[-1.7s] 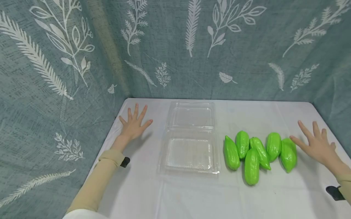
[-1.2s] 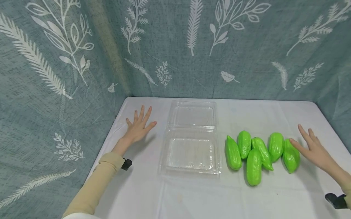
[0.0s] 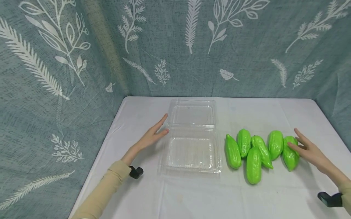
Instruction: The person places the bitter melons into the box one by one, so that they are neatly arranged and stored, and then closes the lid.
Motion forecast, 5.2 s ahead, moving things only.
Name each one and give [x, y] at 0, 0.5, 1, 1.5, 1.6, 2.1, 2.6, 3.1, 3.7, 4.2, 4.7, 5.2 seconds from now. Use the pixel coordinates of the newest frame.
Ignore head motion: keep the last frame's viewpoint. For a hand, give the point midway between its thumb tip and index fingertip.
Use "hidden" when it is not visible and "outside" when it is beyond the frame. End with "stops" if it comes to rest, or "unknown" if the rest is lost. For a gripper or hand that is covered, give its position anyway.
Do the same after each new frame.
green bitter melon: [291, 153] [291, 153] [291, 153] [291, 153] [291, 153] [291, 153] [293, 151] [295, 149] [294, 144] [293, 140] [286, 137] [277, 135]
left hand: [161, 122] [164, 126] [168, 127] stops
right hand: [282, 135] [282, 137] [282, 137] [281, 138] [281, 138] [282, 138] [286, 136] [288, 134] [288, 129] [287, 126] [281, 124] [271, 122]

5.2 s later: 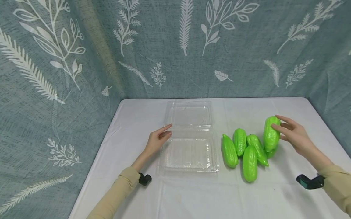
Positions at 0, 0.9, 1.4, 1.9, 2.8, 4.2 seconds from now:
green bitter melon: [271, 134] [256, 132] [243, 131] [229, 132] [201, 141] [177, 151]
right hand: [265, 121] [249, 118] [236, 117] [222, 118] [193, 126] [170, 137]

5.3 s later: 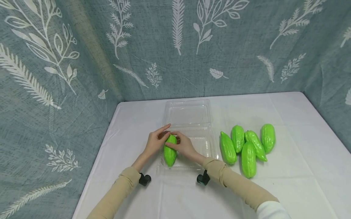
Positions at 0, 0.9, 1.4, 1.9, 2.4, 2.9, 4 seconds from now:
right hand: [161, 137] [168, 139] [175, 139] [185, 135] [192, 135] [200, 134] [224, 123]

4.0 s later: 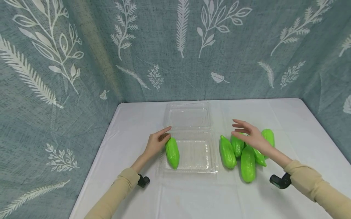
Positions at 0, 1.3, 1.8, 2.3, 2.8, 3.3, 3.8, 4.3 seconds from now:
right hand: [225, 126] [254, 113] [261, 111] [258, 119] [254, 130] [254, 131] [254, 131] [257, 127]

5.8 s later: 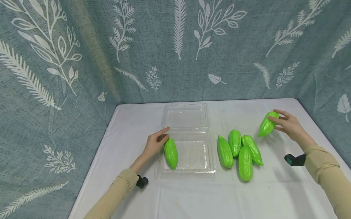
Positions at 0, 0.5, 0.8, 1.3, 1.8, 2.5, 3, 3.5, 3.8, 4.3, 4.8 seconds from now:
green bitter melon: [269, 124] [268, 122] [265, 122] [254, 125] [249, 126] [237, 129] [232, 129] [226, 128] [222, 129] [213, 132] [206, 136]
right hand: [262, 113] [263, 112] [260, 113] [249, 114] [244, 114] [231, 117] [226, 117] [220, 116] [215, 117] [207, 120] [199, 124]

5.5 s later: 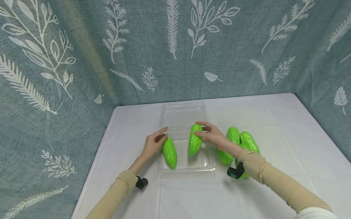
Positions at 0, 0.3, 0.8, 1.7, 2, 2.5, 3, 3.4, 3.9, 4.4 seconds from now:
green bitter melon: [195, 140] [193, 142] [189, 147] [184, 153] [181, 154] stops
right hand: [188, 127] [186, 130] [181, 134] [175, 140] [172, 141] [170, 140] [171, 140] stops

